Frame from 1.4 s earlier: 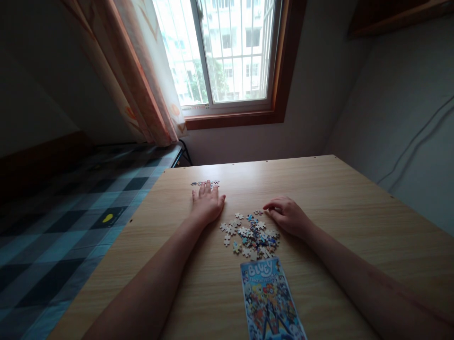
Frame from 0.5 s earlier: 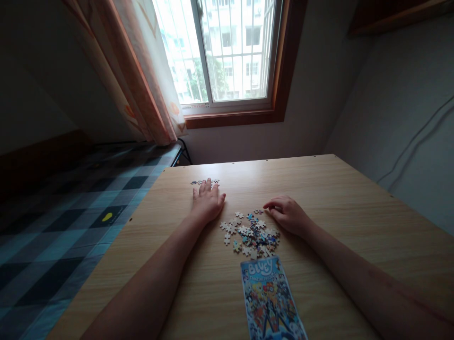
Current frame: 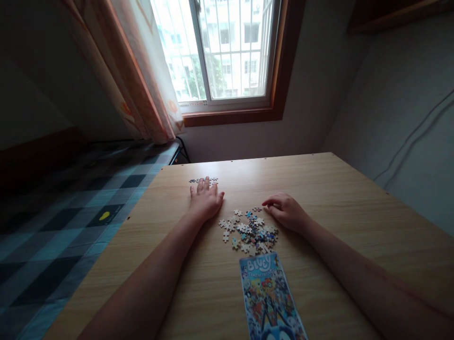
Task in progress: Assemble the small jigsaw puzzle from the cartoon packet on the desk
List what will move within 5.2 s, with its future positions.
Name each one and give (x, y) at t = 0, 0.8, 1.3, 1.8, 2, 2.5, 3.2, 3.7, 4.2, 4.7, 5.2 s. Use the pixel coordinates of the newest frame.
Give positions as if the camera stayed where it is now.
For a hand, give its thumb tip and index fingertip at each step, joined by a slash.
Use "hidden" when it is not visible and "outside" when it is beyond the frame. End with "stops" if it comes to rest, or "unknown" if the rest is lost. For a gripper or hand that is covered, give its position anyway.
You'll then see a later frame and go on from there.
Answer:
small jigsaw piece: hidden hidden hidden (263, 212) (260, 208) (234, 189) (199, 188) (201, 188) stops
left hand: (222, 192)/(216, 185) (240, 207)/(232, 214) (239, 207)/(230, 213) (240, 203)/(234, 210) (254, 208)/(255, 208) (232, 190)/(233, 190) (199, 191)/(200, 188) (202, 191)/(201, 195) (204, 191)/(203, 193) stops
right hand: (268, 207)/(263, 208) (261, 223)/(257, 218) (260, 224)/(257, 219) (263, 213)/(264, 212) (265, 211)/(264, 209) (264, 212)/(262, 207) stops

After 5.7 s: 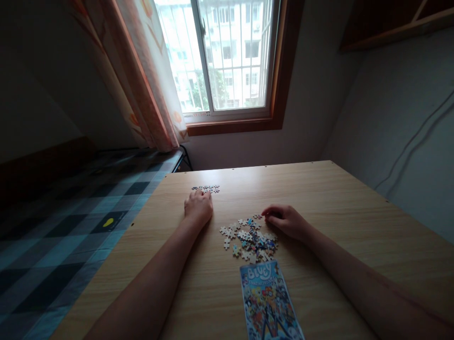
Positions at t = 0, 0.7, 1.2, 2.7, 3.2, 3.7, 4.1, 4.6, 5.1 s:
left hand: (210, 197)/(209, 196) (213, 199)/(211, 194) (215, 198)/(213, 192) (223, 198)/(218, 192) (235, 206)/(227, 216) (234, 204)/(228, 213) (227, 212)/(228, 214) (222, 220)/(228, 219) (231, 223)/(233, 214)
right hand: (268, 219)/(262, 217) (268, 218)/(262, 217) (268, 218)/(262, 217) (267, 218)/(261, 217) (268, 216)/(262, 214) (270, 212)/(265, 209) (266, 214)/(263, 215) (261, 222)/(260, 222) (257, 228)/(257, 225)

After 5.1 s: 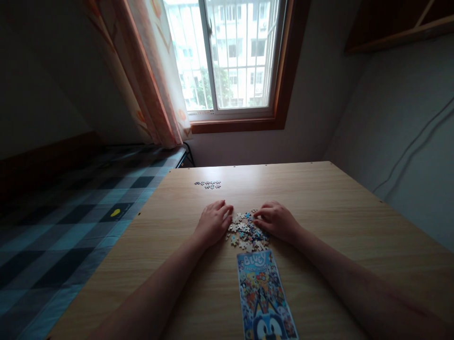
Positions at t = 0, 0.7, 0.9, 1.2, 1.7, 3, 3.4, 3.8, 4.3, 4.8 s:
small jigsaw piece: hidden (254, 219) (249, 222) (219, 203) (206, 206) (203, 189) stops
left hand: (231, 216)/(233, 208) (244, 222)/(246, 215) (247, 226)/(251, 223) (218, 207)/(221, 205) (204, 208)/(205, 207) (203, 195)/(200, 188) stops
right hand: (255, 222)/(255, 219) (254, 221)/(254, 220) (250, 227)/(249, 226) (261, 214)/(256, 208) (264, 214)/(258, 212) stops

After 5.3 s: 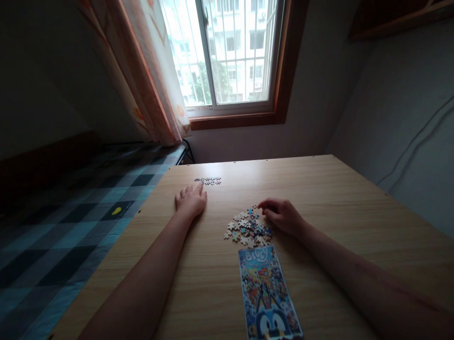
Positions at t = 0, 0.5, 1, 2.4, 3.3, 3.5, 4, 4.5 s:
small jigsaw piece: hidden hidden hidden hidden (257, 209) (211, 183) (192, 190) (194, 186)
left hand: (204, 191)/(200, 185) (203, 190)/(198, 181) (232, 208)/(221, 213) (231, 205)/(220, 211) (252, 207)/(249, 210) (211, 186)/(210, 189) (192, 191)/(191, 192) (196, 190)/(192, 186)
right hand: (265, 211)/(258, 209) (268, 206)/(260, 202) (272, 226)/(265, 219) (271, 212)/(270, 214) (264, 211)/(263, 211) (270, 203)/(270, 206) (270, 204)/(269, 208) (269, 205)/(269, 209)

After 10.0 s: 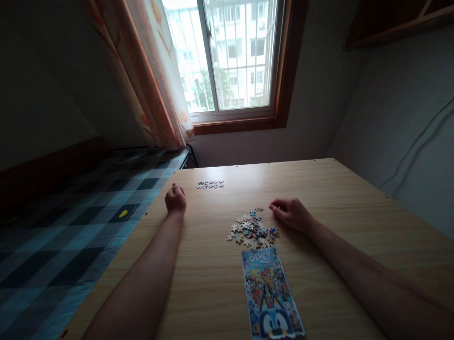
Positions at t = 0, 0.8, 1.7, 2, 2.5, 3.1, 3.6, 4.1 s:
small jigsaw piece: hidden (282, 214) (282, 214) (282, 214) (271, 210) (269, 210) (269, 210) hidden
left hand: (175, 185)/(186, 192) (217, 197)/(211, 204) (217, 202)/(212, 206) (217, 201)/(213, 206) (216, 201)/(212, 206) (217, 202)/(213, 206) (226, 203)/(223, 208) (260, 218)/(263, 215)
right hand: (271, 207)/(271, 211) (285, 204)/(271, 195) (279, 215)/(277, 215) (282, 199)/(279, 199) (279, 204)/(272, 199) (288, 216)/(282, 216) (271, 211)/(272, 211) (259, 219)/(261, 216)

